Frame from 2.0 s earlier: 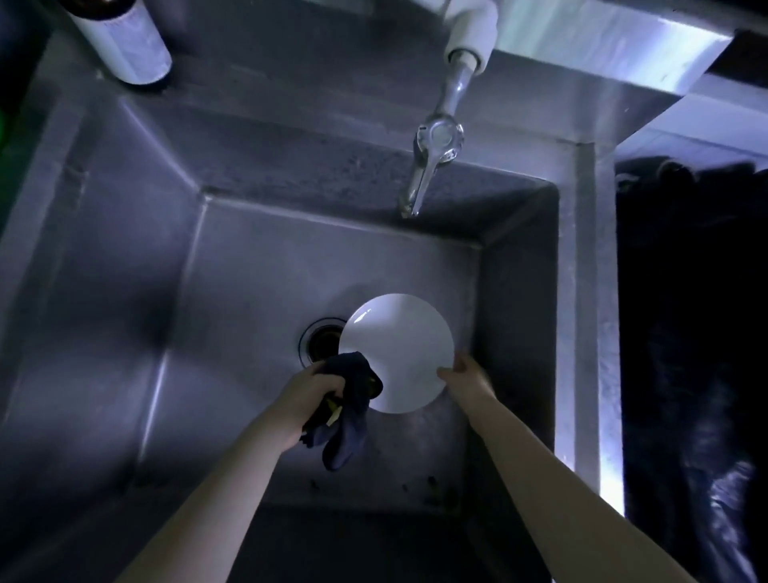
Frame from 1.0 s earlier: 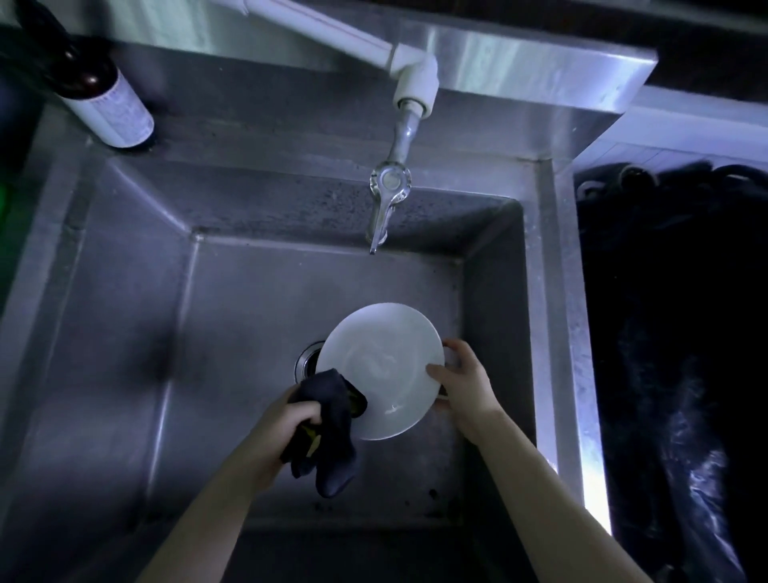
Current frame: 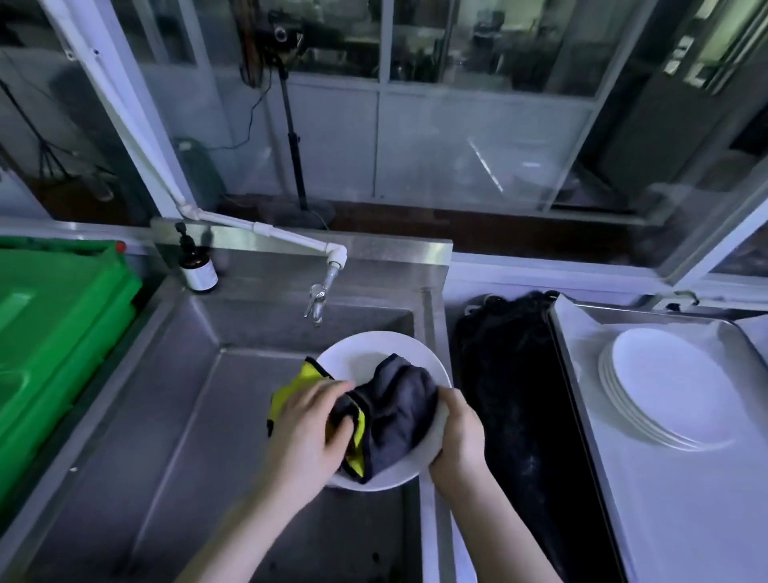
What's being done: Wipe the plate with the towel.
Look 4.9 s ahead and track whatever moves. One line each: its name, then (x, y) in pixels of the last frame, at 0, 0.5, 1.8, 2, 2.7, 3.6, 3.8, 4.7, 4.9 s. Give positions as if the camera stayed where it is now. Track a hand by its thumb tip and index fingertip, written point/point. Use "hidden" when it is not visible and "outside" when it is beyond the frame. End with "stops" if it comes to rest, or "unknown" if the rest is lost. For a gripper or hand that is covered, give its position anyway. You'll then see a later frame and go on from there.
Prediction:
dark grey and yellow towel: (374, 415) (346, 363) (377, 354) (366, 355) (343, 355) (373, 360) (382, 356) (319, 410) (331, 421)
white round plate: (382, 409) (386, 391) (386, 348) (368, 369) (380, 366) (417, 328) (377, 341) (410, 363) (404, 360)
left hand: (343, 417)/(353, 384) (386, 366)/(381, 328) (396, 397)/(413, 356) (405, 373)/(415, 320) (381, 314)/(372, 265) (386, 369)/(383, 314) (431, 370)/(430, 309) (331, 313)/(336, 298) (325, 321)/(324, 303)
right hand: (431, 390)/(418, 399) (451, 343)/(423, 363) (458, 313)/(431, 332) (443, 320)/(414, 331) (445, 315)/(416, 322) (487, 291)/(464, 319) (454, 309)/(425, 319) (454, 287)/(450, 324) (450, 292)/(444, 326)

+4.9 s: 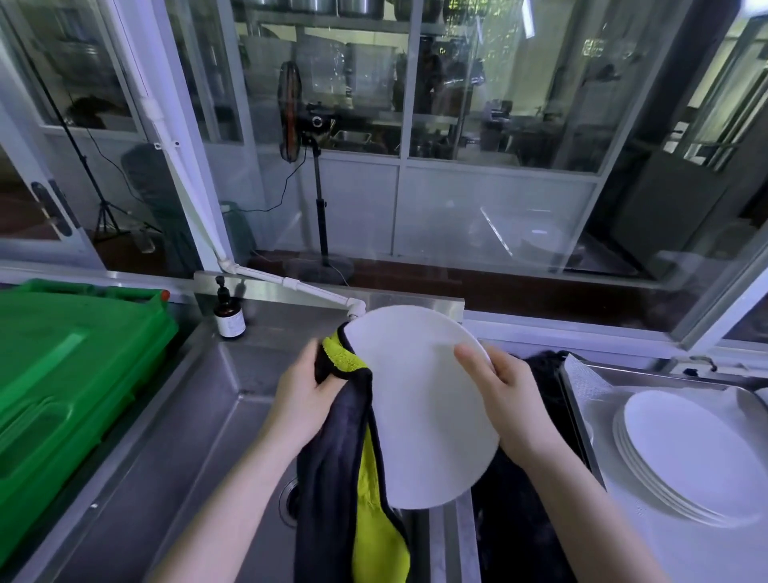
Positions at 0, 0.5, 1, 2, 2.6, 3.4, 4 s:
dark grey and yellow towel: (346, 463) (332, 448) (333, 445) (338, 456) (336, 448) (320, 424) (338, 443)
white round plate: (415, 406) (421, 423) (414, 404) (411, 429) (413, 461) (409, 428) (411, 433)
left hand: (345, 368)/(345, 352) (352, 378)/(371, 346) (349, 362)/(350, 364) (365, 363)/(361, 357) (391, 383)/(390, 378) (377, 357)/(374, 351) (373, 357)/(367, 360)
right hand: (456, 345)/(450, 375) (460, 347)/(458, 373) (462, 338)/(459, 372) (423, 349)/(449, 386) (412, 374)/(447, 403) (408, 342)/(458, 360) (408, 344)/(456, 370)

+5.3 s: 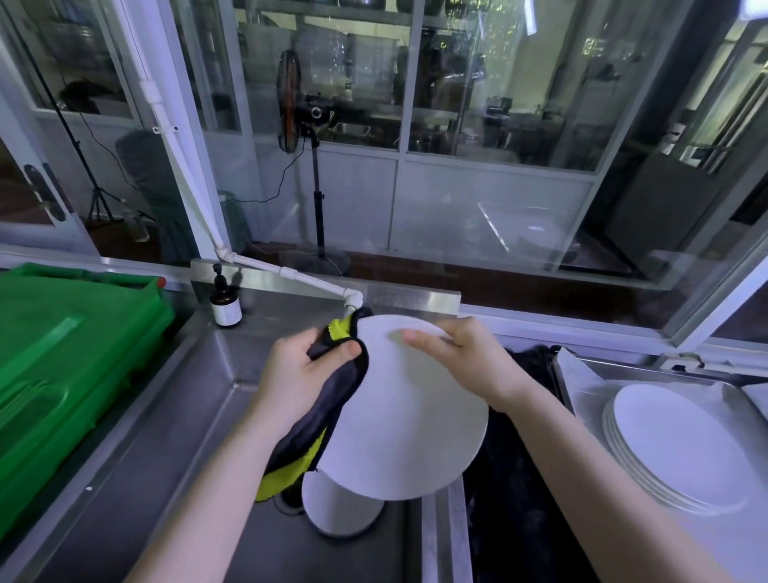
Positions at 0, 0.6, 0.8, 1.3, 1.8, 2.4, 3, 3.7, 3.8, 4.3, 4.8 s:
dark grey and yellow towel: (314, 415) (315, 439) (318, 434) (320, 435) (358, 506) (288, 545) (239, 442) (243, 357) (240, 354) (250, 361) (257, 361)
white round plate: (401, 406) (405, 426) (389, 380) (403, 429) (384, 399) (378, 440) (307, 394) (264, 396) (254, 391) (260, 382) (261, 394)
left hand: (351, 341)/(345, 348) (366, 357)/(347, 370) (321, 349)/(324, 371) (372, 356)/(348, 369) (317, 368)/(320, 390) (306, 390)/(302, 416) (246, 359)/(246, 382) (252, 352)/(265, 315) (263, 357)/(263, 307) (270, 373)/(281, 326) (284, 370)/(301, 328)
right hand: (402, 329)/(436, 361) (393, 349)/(424, 376) (432, 325)/(434, 360) (393, 350)/(432, 369) (443, 365)/(435, 393) (412, 365)/(420, 400) (307, 486)/(313, 396) (255, 382)/(258, 389) (275, 352)/(266, 354) (299, 339)/(275, 344) (304, 345)/(278, 347)

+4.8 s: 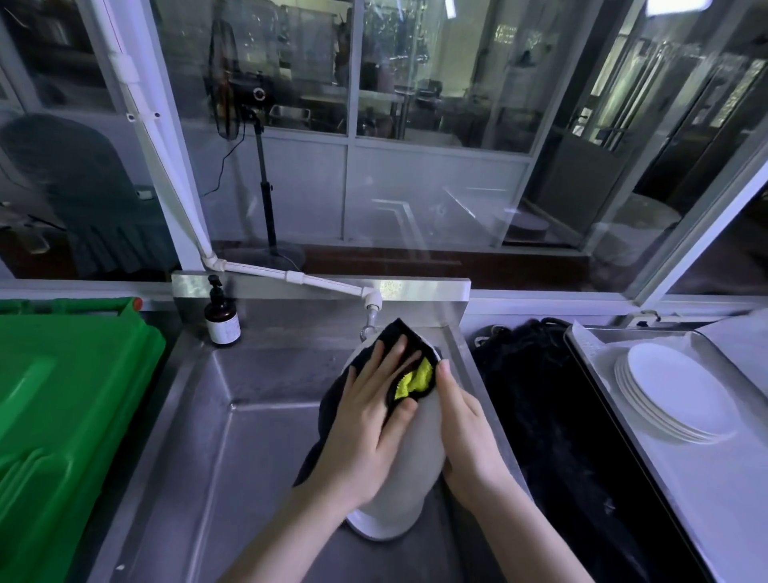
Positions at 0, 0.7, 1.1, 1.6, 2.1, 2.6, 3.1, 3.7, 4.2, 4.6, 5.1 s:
dark grey and yellow towel: (374, 385) (353, 376) (333, 453) (367, 433) (379, 421) (372, 429) (382, 417) (376, 402) (380, 401) (402, 418) (372, 493)
white round plate: (396, 421) (403, 424) (415, 386) (431, 366) (407, 386) (399, 395) (399, 394) (402, 397) (410, 398) (428, 375) (483, 418)
left hand: (411, 390)/(414, 341) (359, 371)/(362, 335) (340, 384)/(340, 353) (363, 419)/(363, 373) (401, 425)/(407, 379) (423, 380)/(434, 339) (429, 395)/(432, 346) (423, 391)/(426, 343) (438, 390)/(442, 341) (436, 422)/(440, 369) (377, 369)/(376, 407)
right hand: (435, 360)/(396, 365) (452, 356)/(425, 364) (485, 346)/(455, 346) (492, 340)/(471, 343) (459, 354)/(426, 359) (438, 374)/(407, 365) (446, 370)/(411, 366) (463, 368)/(421, 361) (468, 365)/(427, 360) (488, 351)/(450, 356) (543, 391)/(507, 401)

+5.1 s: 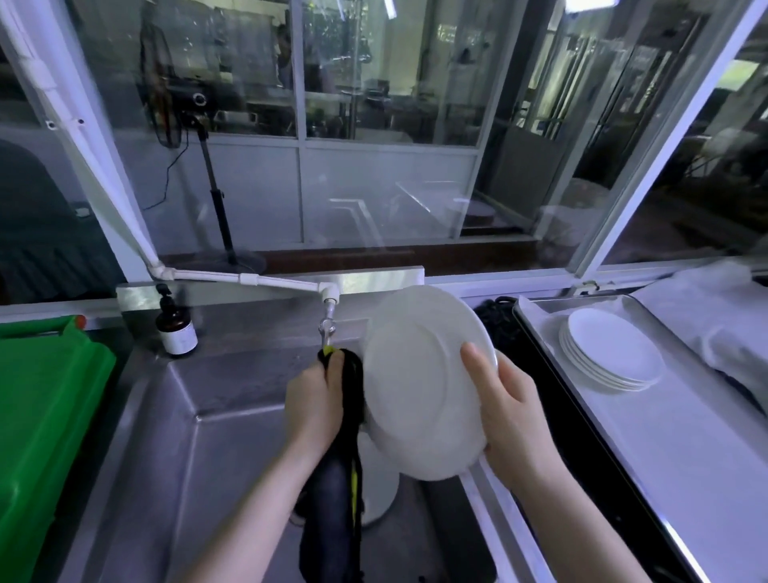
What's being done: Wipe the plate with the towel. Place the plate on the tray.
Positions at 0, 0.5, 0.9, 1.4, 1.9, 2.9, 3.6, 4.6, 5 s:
dark grey and yellow towel: (334, 469) (445, 439) (527, 435) (594, 420) (584, 396) (571, 401) (503, 425) (308, 513) (309, 523)
white round plate: (427, 382) (517, 382) (584, 373) (646, 360) (628, 343) (615, 344) stops
left hand: (330, 353)/(332, 388) (473, 335)/(464, 367) (539, 355)/(537, 359) (607, 350)/(596, 342) (594, 355)/(597, 328) (582, 348)/(561, 330) (445, 364)/(456, 349) (301, 475)/(297, 466) (323, 495)/(303, 468)
right hand: (468, 345)/(441, 361) (521, 421)/(500, 379) (658, 403)/(639, 352) (710, 382)/(706, 373) (678, 358)/(684, 362) (673, 352)/(669, 344) (486, 401)/(479, 397) (386, 463)/(387, 459) (383, 470)/(393, 458)

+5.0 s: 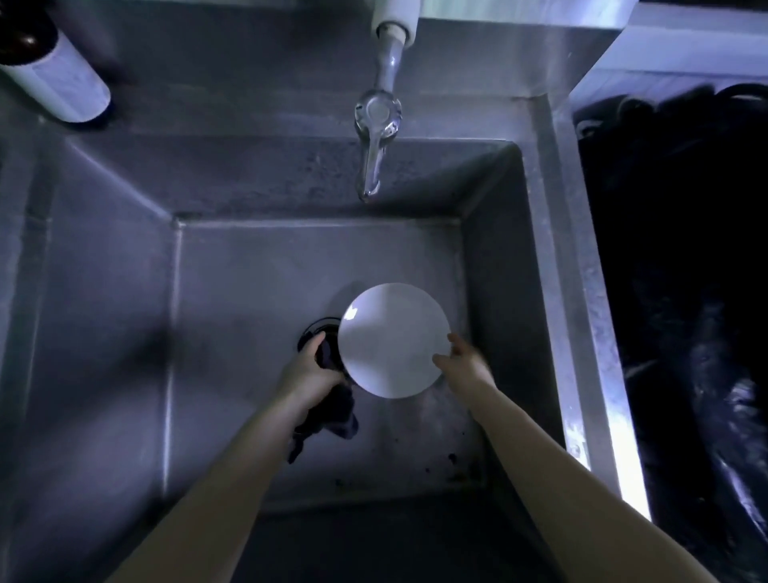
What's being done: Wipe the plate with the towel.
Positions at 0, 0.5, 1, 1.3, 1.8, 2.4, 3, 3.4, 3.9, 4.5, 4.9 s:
dark grey and yellow towel: (326, 406) (334, 399) (324, 394) (298, 401) (227, 412) outside outside outside outside outside outside
white round plate: (394, 340) (396, 338) (387, 342) (392, 346) (434, 390) (484, 416) (718, 453) hidden hidden hidden hidden
left hand: (346, 378)/(322, 328) (349, 360)/(345, 329) (335, 360)/(334, 327) (311, 380)/(322, 335) (226, 417)/(67, 311) unknown
right hand: (433, 354)/(448, 332) (437, 352)/(443, 334) (436, 336)/(432, 339) (457, 317)/(456, 341) (552, 346)/(520, 342) outside/(609, 341) unknown

